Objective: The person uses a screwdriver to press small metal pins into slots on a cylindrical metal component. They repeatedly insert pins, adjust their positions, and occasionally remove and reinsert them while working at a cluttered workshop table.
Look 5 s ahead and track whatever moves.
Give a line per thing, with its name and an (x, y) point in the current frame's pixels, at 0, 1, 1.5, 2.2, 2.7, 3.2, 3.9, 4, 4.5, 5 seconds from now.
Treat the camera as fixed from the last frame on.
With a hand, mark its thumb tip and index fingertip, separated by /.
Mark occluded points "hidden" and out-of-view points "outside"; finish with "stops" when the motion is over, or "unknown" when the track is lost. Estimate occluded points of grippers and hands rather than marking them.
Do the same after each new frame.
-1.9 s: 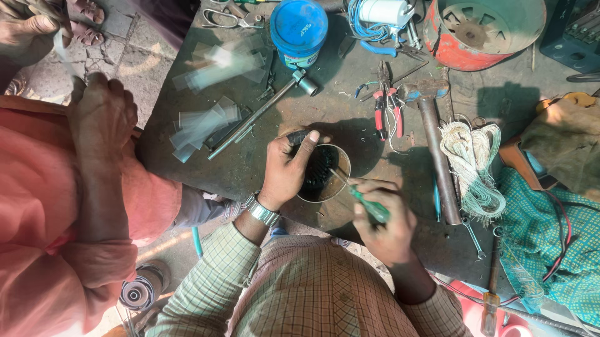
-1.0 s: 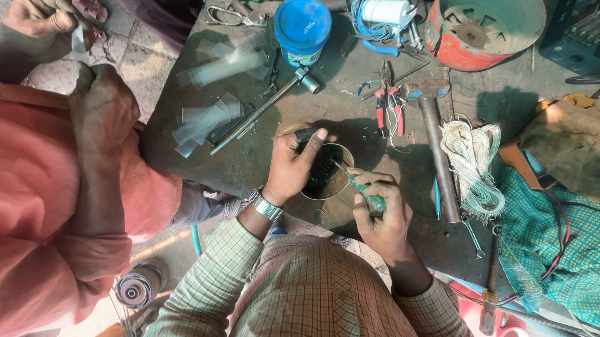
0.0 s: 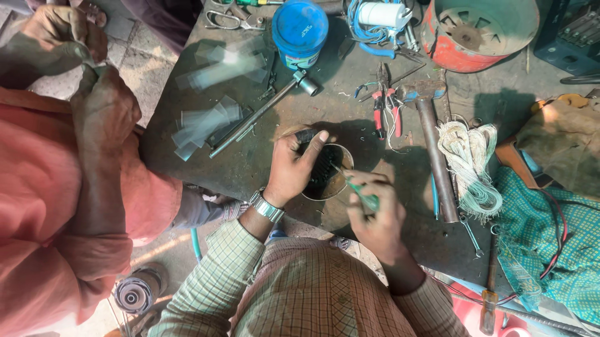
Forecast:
green-handled screwdriver: (357, 190) (356, 200) (356, 201) (347, 202) (348, 207) (339, 209) (343, 211) (341, 210) (338, 210) (331, 208)
left hand: (325, 136)/(328, 141) (323, 135)/(328, 137) (323, 135)/(329, 138) (321, 135)/(327, 138) (319, 134)/(325, 140) (316, 139)/(324, 144) (318, 142)/(325, 147) (318, 143)/(325, 146) (317, 142)/(325, 145) (310, 138)/(319, 142)
right hand: (353, 195)/(365, 192) (349, 202)/(364, 199) (349, 201)/(364, 199) (338, 203)/(353, 198) (342, 209)/(359, 205) (330, 213)/(346, 204) (335, 213)/(353, 206) (335, 212)/(355, 207) (329, 214)/(349, 206) (317, 216)/(338, 206)

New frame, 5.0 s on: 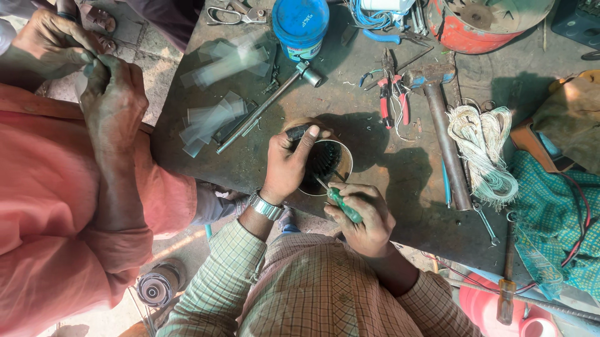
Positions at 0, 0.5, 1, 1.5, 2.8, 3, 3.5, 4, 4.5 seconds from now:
green-handled screwdriver: (339, 199) (331, 204) (335, 202) (337, 202) (329, 203) (326, 202) stops
right hand: (326, 208)/(346, 197) (316, 215)/(330, 201) (322, 213)/(343, 200) (322, 210)/(345, 199) (313, 212)/(331, 197) (311, 213)/(328, 198) (309, 215)/(329, 200) (306, 209)/(322, 192) (310, 208)/(329, 193)

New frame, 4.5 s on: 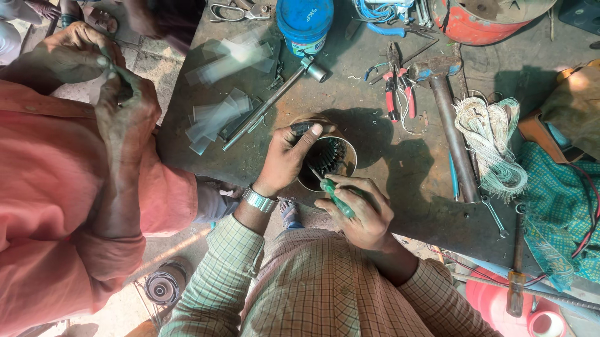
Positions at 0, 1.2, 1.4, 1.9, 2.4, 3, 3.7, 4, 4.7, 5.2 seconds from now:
right hand: (317, 203)/(336, 187) (317, 199)/(339, 184) (312, 197)/(337, 185) (310, 204)/(337, 189) (307, 197)/(330, 185) (311, 200)/(331, 190) (316, 200)/(335, 189) (314, 197)/(336, 186) (314, 193)/(335, 182) (311, 189)/(331, 180)

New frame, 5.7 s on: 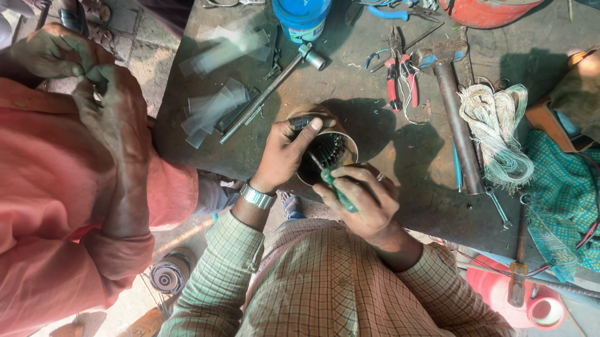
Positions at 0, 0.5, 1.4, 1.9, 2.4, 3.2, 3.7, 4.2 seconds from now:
green-handled screwdriver: (332, 182) (334, 175) (344, 173) (348, 173) (347, 172) (346, 171) (342, 169) (355, 170)
right hand: (313, 190)/(332, 179) (318, 182)/(339, 172) (328, 179)/(349, 169) (332, 171)/(354, 169) (327, 175)/(340, 169) (335, 176)/(354, 169) (332, 172)/(348, 166) (343, 173)/(363, 167)

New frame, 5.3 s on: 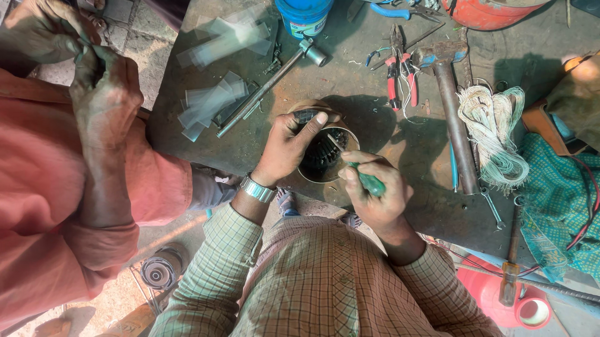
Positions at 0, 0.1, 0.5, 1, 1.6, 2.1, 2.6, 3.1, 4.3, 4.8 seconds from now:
green-handled screwdriver: (355, 168) (355, 166) (356, 166) (351, 162) (368, 164) (358, 158) (369, 160) (364, 151) (375, 147) (370, 140)
left hand: (324, 119)/(335, 119) (324, 118)/(335, 118) (323, 119)/(335, 120) (324, 122)/(335, 119) (320, 116)/(332, 116) (321, 114)/(331, 115) (319, 108)/(330, 112) (320, 108)/(331, 111) (327, 110)/(336, 113) (328, 109)/(337, 113)
right hand: (348, 172)/(367, 166) (347, 171)/(364, 164) (347, 169)/(365, 165) (344, 165)/(359, 159) (367, 172)/(377, 159) (355, 165)/(365, 153) (366, 167)/(377, 155) (361, 155)/(373, 145) (377, 153)/(389, 145) (371, 139)/(379, 131)

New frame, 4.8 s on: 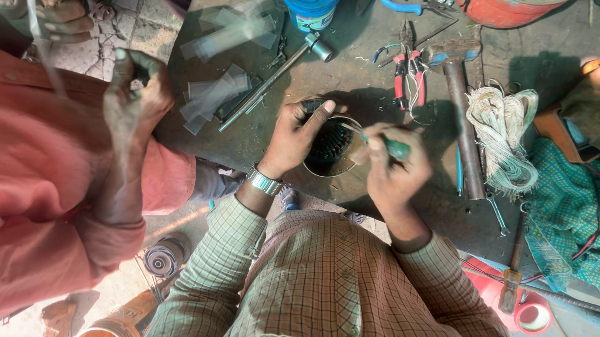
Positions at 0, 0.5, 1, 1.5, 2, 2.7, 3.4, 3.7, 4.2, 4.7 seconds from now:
green-handled screwdriver: (373, 139) (377, 141) (372, 136) (393, 143) (382, 146) (384, 147) (386, 144) (384, 140) (381, 134) (394, 140)
right hand: (375, 139)/(383, 131) (382, 136)/(385, 138) (376, 133)/(383, 129) (399, 141)/(407, 137) (385, 142)/(396, 141) (387, 142)/(393, 140) (390, 139)/(401, 139) (390, 133)/(398, 133) (387, 128)/(393, 129) (401, 134)/(409, 132)

